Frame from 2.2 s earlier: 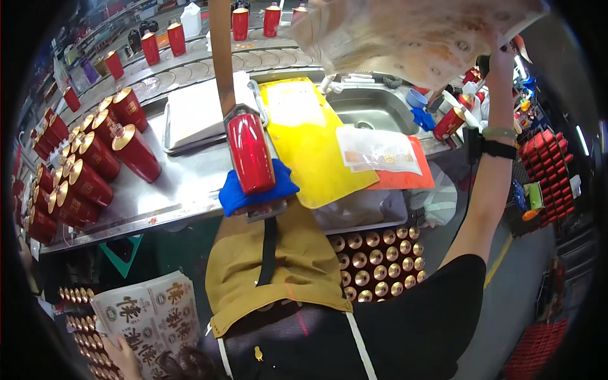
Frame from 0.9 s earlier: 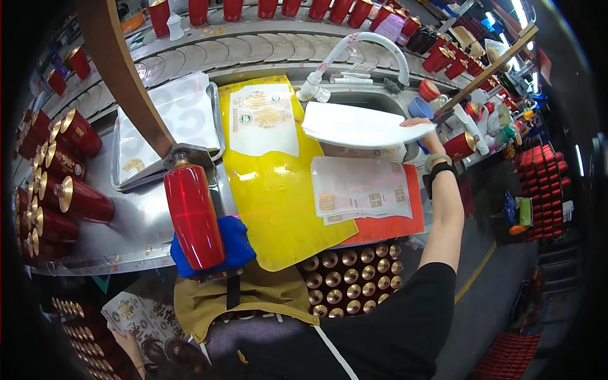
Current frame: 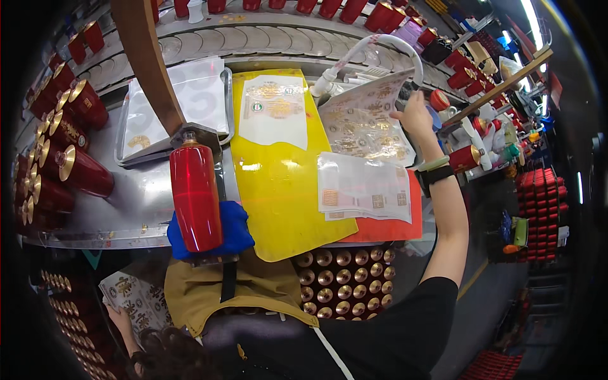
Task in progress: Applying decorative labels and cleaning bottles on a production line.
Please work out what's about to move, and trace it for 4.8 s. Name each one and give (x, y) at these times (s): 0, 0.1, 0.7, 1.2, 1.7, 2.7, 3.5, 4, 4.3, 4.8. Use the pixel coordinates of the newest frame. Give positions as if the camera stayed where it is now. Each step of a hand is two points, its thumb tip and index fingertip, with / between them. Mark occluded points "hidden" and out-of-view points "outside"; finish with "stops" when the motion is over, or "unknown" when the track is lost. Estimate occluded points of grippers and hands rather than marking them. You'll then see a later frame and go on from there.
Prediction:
large white-backed decal sheet: (369, 123) (366, 123) (361, 131) (363, 119) hidden hidden hidden (353, 140) (358, 133) (359, 132)
stack of gold-printed decal sheets: (138, 307) (138, 307) (142, 311) (149, 311) (132, 275) (100, 207) hidden hidden hidden hidden
left hand: (118, 308)/(105, 300) (118, 309)/(104, 300) (123, 314)/(107, 308) (125, 310)/(116, 302) (102, 268)/(93, 255) (77, 215)/(78, 220) (103, 222)/(104, 213) (139, 276)/(146, 273) (164, 268)/(148, 234) (217, 246)/(170, 187)
right hand: (391, 118)/(418, 92) (375, 119)/(394, 84) (384, 158)/(374, 149) (384, 133)/(377, 132) (404, 102)/(397, 98) (424, 124)/(421, 118) (411, 159)/(405, 149) (386, 137)/(381, 127) (373, 142)/(374, 121) (364, 143)/(360, 133)

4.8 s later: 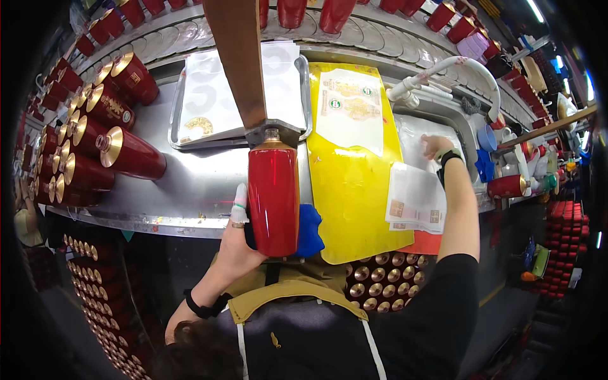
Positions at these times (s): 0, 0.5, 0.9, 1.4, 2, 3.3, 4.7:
torn white decal backing paper: (350, 110) (350, 110) (353, 108) (361, 119) stops
gold character decal: (351, 89) (351, 89) (351, 89) (354, 100) (375, 117) (351, 152) (284, 199)
dark green scraper: hidden hidden hidden hidden hidden (411, 160) (316, 162)
left hand: (285, 246)/(242, 183) (283, 242)/(245, 183) (280, 242)/(242, 182) (280, 240)/(243, 180) (282, 240)/(246, 182) (287, 256)/(249, 181) (286, 246)/(256, 201)
right hand: (424, 151)/(421, 139) (373, 143)/(383, 124) (381, 145)/(380, 147) (380, 122)/(393, 131) (393, 114)/(395, 107) (378, 142)/(377, 136) (289, 166)/(287, 153)

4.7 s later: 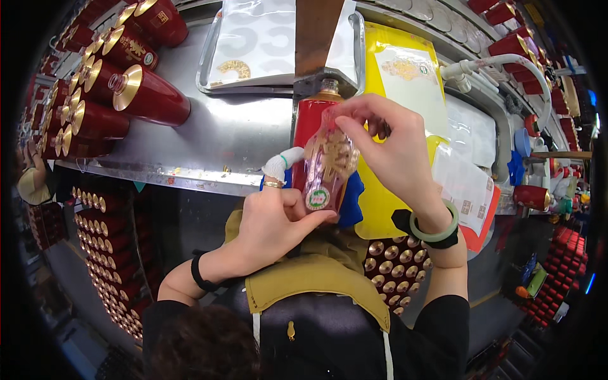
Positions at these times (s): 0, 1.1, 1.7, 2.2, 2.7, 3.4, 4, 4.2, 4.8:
gold character decal: (330, 161) (322, 160) (323, 160) (321, 160) (324, 148) (324, 148) (323, 150) (322, 158) (322, 163)
dark green scraper: (378, 126) (371, 136) (371, 136) (371, 136) (369, 148) (369, 149) (374, 137) (372, 142) (372, 146)
left hand: (324, 215)/(297, 159) (329, 201)/(295, 135) (330, 201)/(296, 134) (330, 203)/(296, 134) (321, 200)/(294, 139) (323, 206)/(296, 138) stops
right hand: (345, 125)/(346, 110) (331, 122)/(345, 102) unknown

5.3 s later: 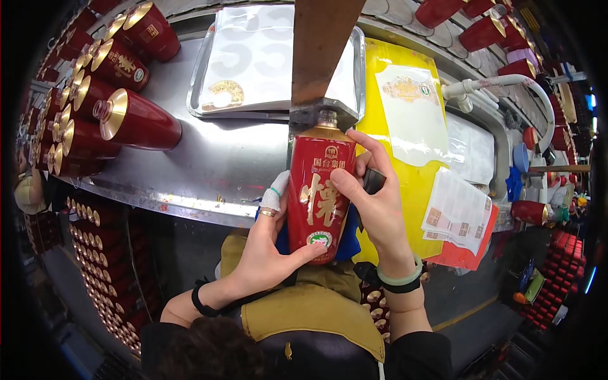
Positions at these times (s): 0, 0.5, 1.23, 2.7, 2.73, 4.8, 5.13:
dark green scraper: (373, 181) (374, 183) hidden (371, 183) (372, 184) (371, 176) (334, 170)

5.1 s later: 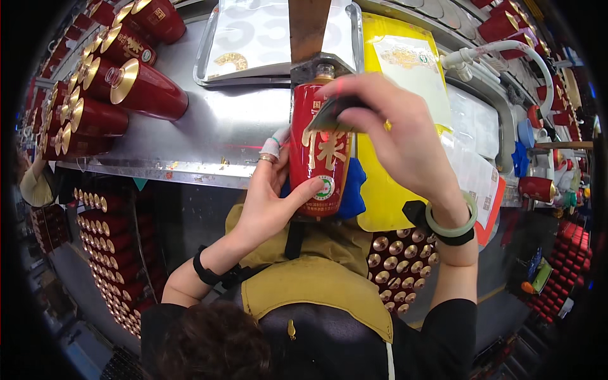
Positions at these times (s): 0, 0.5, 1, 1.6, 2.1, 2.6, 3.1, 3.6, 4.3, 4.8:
gold character decal: (325, 147) (323, 130) (322, 133) (324, 134) (326, 130) (343, 130) (331, 182) (323, 136) (326, 134) (320, 134)
dark green scraper: (333, 113) (328, 166) (348, 185) (368, 178) (352, 193) (334, 185) (332, 129) (362, 140) hidden hidden
left hand: (322, 182)/(293, 126) (264, 135)/(295, 124) (304, 180)/(289, 137) (321, 229)/(323, 189) (312, 200)/(294, 151) (314, 196)/(291, 148) (317, 202)/(287, 147) (301, 200)/(288, 148) (297, 202)/(287, 147) (300, 200)/(287, 142)
right hand: (359, 98)/(352, 75) (339, 188)/(321, 192) (354, 177)/(362, 161) (376, 174)/(383, 161) (358, 187)/(368, 172) (342, 174)/(349, 157) (338, 110)/(347, 96) (368, 127)/(373, 115) (316, 174)/(302, 169) (336, 204)/(323, 208)

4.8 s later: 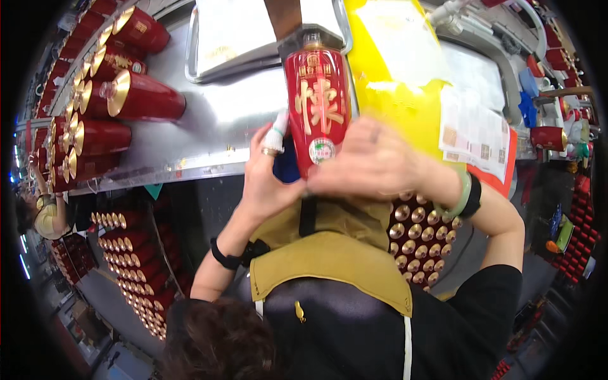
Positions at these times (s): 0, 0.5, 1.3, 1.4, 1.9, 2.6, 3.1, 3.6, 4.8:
gold character decal: (318, 104) (314, 101) (311, 102) (310, 100) (335, 94) (317, 101) (323, 99) (336, 99) (313, 95)
dark green scraper: hidden (338, 148) (319, 58) (305, 147) (317, 161) (331, 177) (331, 187) (317, 172) (301, 131)
left hand: (310, 173)/(287, 118) (311, 169)/(288, 113) (311, 166)/(292, 114) (311, 167)/(291, 113) (315, 174)/(266, 111) (307, 170)/(276, 109) (313, 172)/(284, 116) (308, 174)/(284, 125) (328, 169)/(276, 105)
right hand: (345, 168)/(331, 174) (364, 166)/(350, 166) (336, 78)/(324, 73) (331, 126)/(315, 134) (324, 130)/(308, 126) (352, 171)/(337, 181) (362, 187)/(349, 186) (341, 162)/(333, 156) (319, 116)/(305, 103)

